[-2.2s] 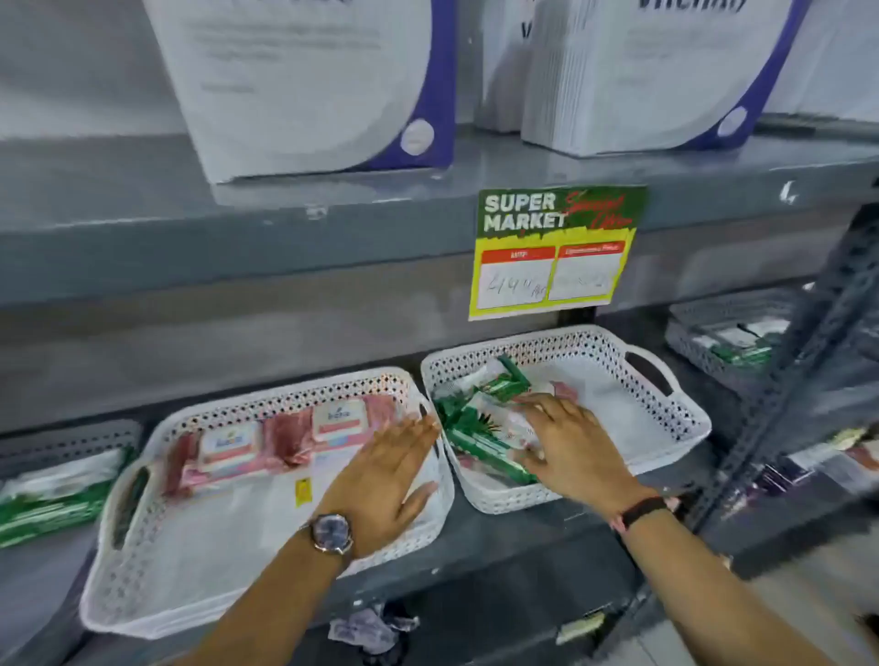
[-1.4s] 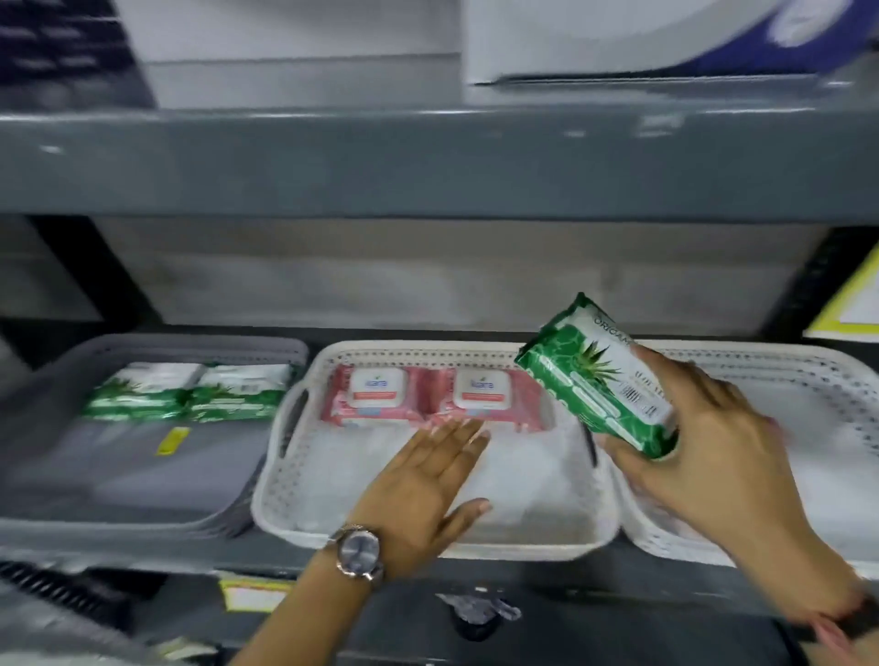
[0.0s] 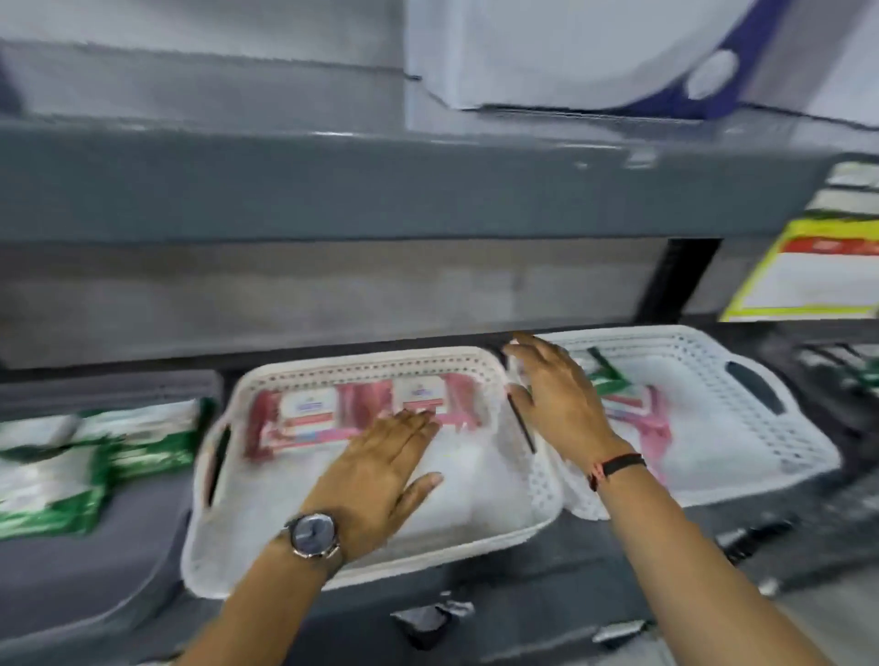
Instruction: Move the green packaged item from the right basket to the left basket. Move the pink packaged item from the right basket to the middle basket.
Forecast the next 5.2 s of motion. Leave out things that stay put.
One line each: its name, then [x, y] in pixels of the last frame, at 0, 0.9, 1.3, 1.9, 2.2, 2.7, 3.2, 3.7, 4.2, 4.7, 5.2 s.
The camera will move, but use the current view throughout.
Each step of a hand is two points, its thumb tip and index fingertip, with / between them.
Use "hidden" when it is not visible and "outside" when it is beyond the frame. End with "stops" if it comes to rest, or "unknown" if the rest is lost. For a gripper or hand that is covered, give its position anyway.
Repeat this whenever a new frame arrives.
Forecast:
green aloe wipes pack: [593, 371] [562, 381] [385, 328] [99, 466] [122, 477] stops
pink Kara wipes pack: [637, 439] [637, 439] [637, 439] [637, 439] [637, 439] [637, 439] [613, 438] [414, 388] [349, 454] stops
pink Kara wipes pack: [632, 402] [632, 402] [632, 402] [632, 402] [632, 402] [632, 402] [632, 402] [632, 402] [632, 402] [605, 397] [439, 389]
left hand: [441, 451]/[427, 428] [567, 481]/[540, 452] [265, 487]/[252, 449] outside [62, 519]/[88, 487] [543, 468]/[522, 444] [584, 497]/[558, 468] [350, 515]/[332, 480] [303, 547]/[291, 517] [308, 546]/[301, 506] [306, 545]/[293, 513]
right hand: [520, 390]/[505, 354] [586, 390]/[554, 349] [394, 369]/[374, 291] [91, 530]/[124, 444] [150, 455]/[161, 398] [601, 417]/[588, 377] [612, 467]/[608, 400] [430, 429]/[428, 366] [470, 382]/[454, 353] [588, 415]/[595, 372] [430, 414]/[443, 347]

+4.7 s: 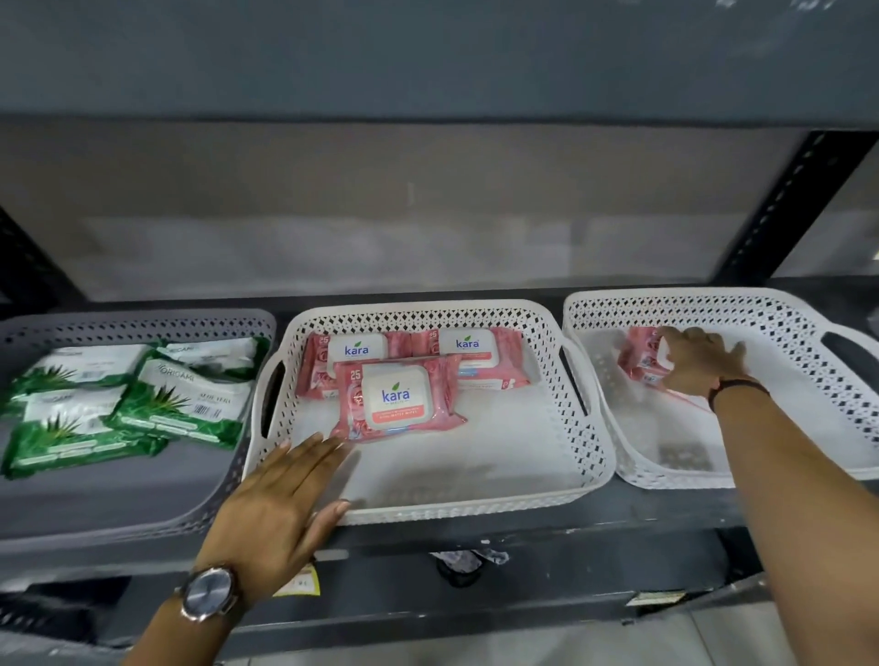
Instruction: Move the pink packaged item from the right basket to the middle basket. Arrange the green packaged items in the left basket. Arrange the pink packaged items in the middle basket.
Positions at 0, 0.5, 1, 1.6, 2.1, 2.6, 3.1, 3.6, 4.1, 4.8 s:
green aloe wipes pack: [76, 428] [76, 428] [76, 428] [108, 422] [59, 433] [32, 432] [35, 433] [47, 433] stops
green aloe wipes pack: [184, 402] [184, 402] [184, 402] [165, 399] [153, 430] [126, 428] [159, 430] [171, 428] stops
pink Kara wipes pack: [397, 397] [397, 397] [397, 397] [397, 397] [397, 397] [397, 397] [397, 397] [397, 397] [401, 394] [364, 415]
pink Kara wipes pack: [670, 363] [490, 340] [509, 391] [470, 395] [470, 395] [470, 395] [470, 395] [470, 395] [480, 392] [470, 408]
left hand: [353, 481]/[347, 444] [351, 480]/[339, 450] [271, 447]/[264, 415] [98, 454]/[103, 369] [33, 466]/[73, 381] [53, 433]/[73, 365] [99, 379]/[97, 346] [108, 363]/[118, 337] [408, 421]/[403, 332] [370, 446]/[383, 363]
right hand: [649, 380]/[662, 335] [479, 365]/[496, 295] [388, 398]/[400, 322] [168, 442]/[183, 356] [167, 462]/[161, 383] [118, 374]/[160, 334] [144, 374]/[178, 337] [129, 330]/[158, 291] [479, 423]/[487, 330] [480, 434]/[460, 366]

